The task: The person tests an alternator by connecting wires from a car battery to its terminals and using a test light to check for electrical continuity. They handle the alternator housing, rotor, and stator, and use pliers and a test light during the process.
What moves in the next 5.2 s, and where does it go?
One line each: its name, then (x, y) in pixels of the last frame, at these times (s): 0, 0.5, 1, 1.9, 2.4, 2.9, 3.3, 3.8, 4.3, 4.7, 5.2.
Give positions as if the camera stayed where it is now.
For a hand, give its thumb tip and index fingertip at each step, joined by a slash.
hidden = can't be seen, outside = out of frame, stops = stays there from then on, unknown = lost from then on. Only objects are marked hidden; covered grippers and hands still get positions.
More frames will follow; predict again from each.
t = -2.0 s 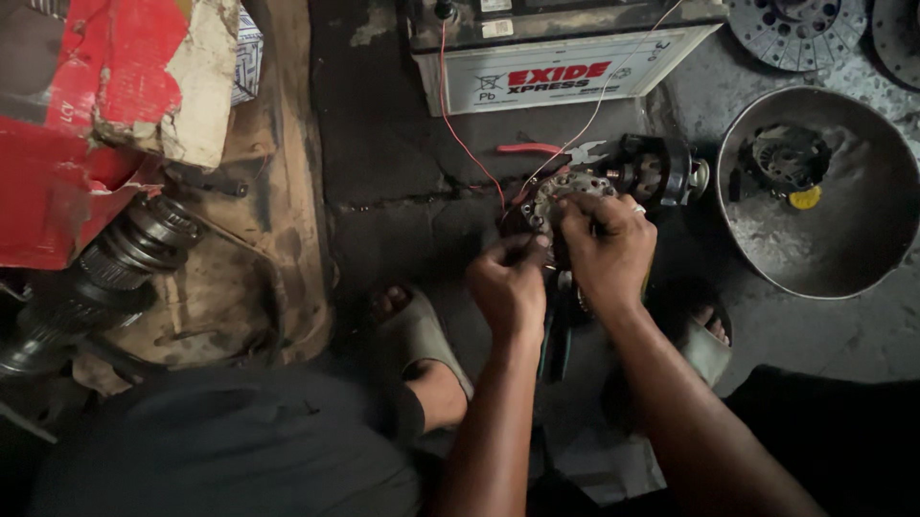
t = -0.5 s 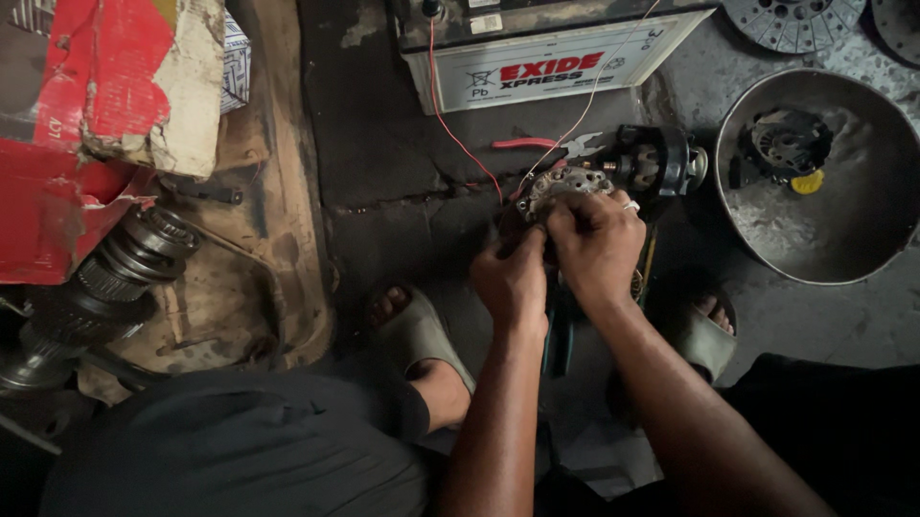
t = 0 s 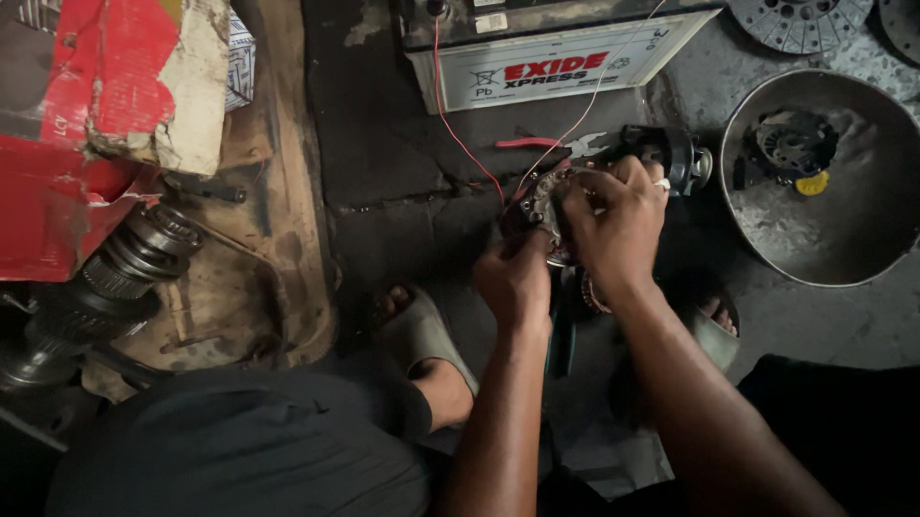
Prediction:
right hand: (569, 191)/(576, 177) (573, 185)/(578, 172) (566, 196)/(569, 180) (564, 200)/(566, 187) (571, 183)/(580, 175) (570, 190)/(578, 181) (572, 192)/(580, 186) (639, 176)/(631, 178) (628, 190)/(623, 193) (641, 197)/(631, 203) (640, 206)/(632, 212)

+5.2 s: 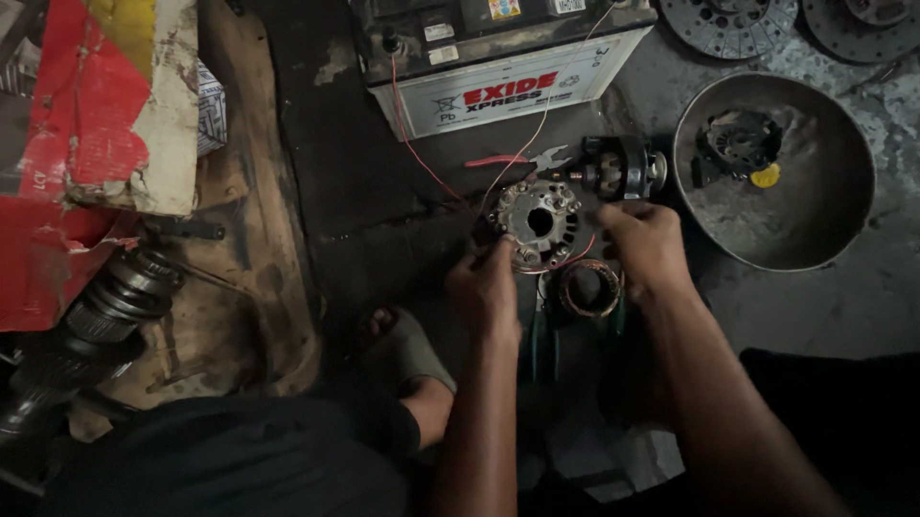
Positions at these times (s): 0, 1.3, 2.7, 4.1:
left hand: (507, 239)/(509, 247) (506, 227)/(501, 235) (502, 227)/(500, 235) (492, 194)/(486, 204)
right hand: (605, 211)/(600, 217) (591, 210)/(583, 212) (577, 217)/(573, 223) (573, 203)/(562, 206)

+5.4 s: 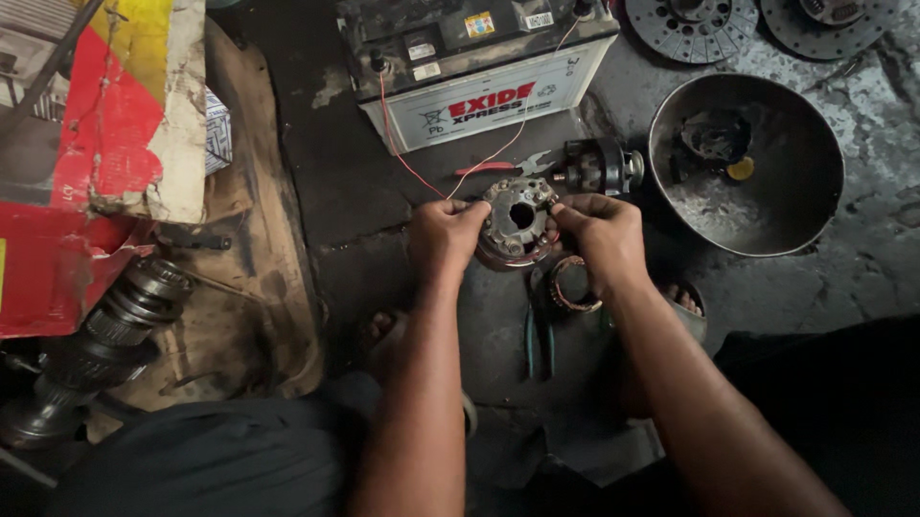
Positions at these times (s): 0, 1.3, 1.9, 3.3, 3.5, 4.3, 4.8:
thin red wire: (428, 187) (417, 174) (414, 173) (405, 166) stops
left hand: (487, 202)/(475, 209) (493, 192)/(480, 197) (492, 192)/(481, 199) (490, 188)/(477, 187) stops
right hand: (556, 206)/(551, 206) (558, 210)/(554, 213) (554, 211)/(550, 212) (556, 210)/(552, 211) (552, 208)/(549, 211) (555, 215)/(551, 216) (552, 221)/(548, 227)

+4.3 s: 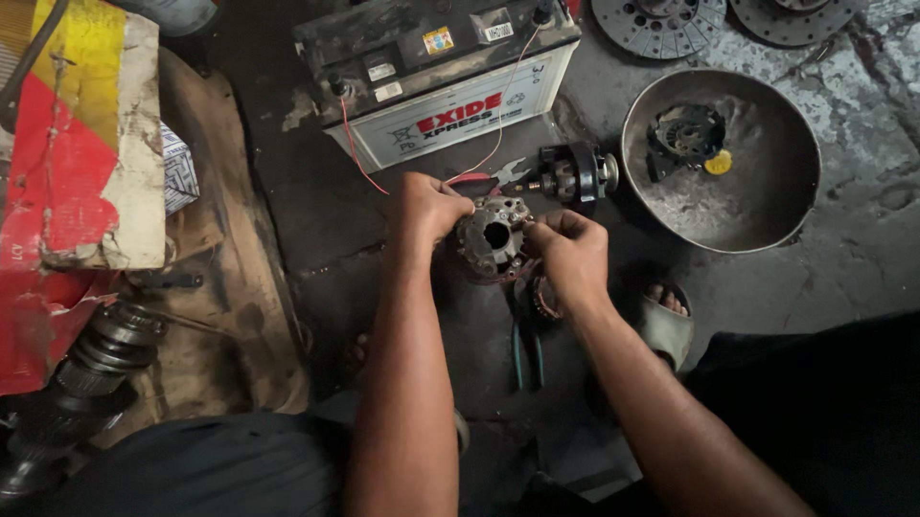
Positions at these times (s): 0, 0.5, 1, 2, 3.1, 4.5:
thin red wire: (379, 187) (380, 187) (362, 154) (376, 181) (362, 179) (383, 194)
thin white wire: (497, 145) (496, 142) (489, 143) (503, 121) (538, 140) (523, 154)
left hand: (472, 207)/(458, 207) (475, 204)/(460, 203) (427, 174)/(418, 172) (467, 153)/(477, 162) (436, 187)/(437, 188) (460, 225)/(475, 238)
right hand: (532, 225)/(528, 227) (529, 233)/(526, 238) (507, 217)/(506, 223) (489, 194)/(483, 177) (678, 114)/(670, 120) (590, 159)/(577, 162)

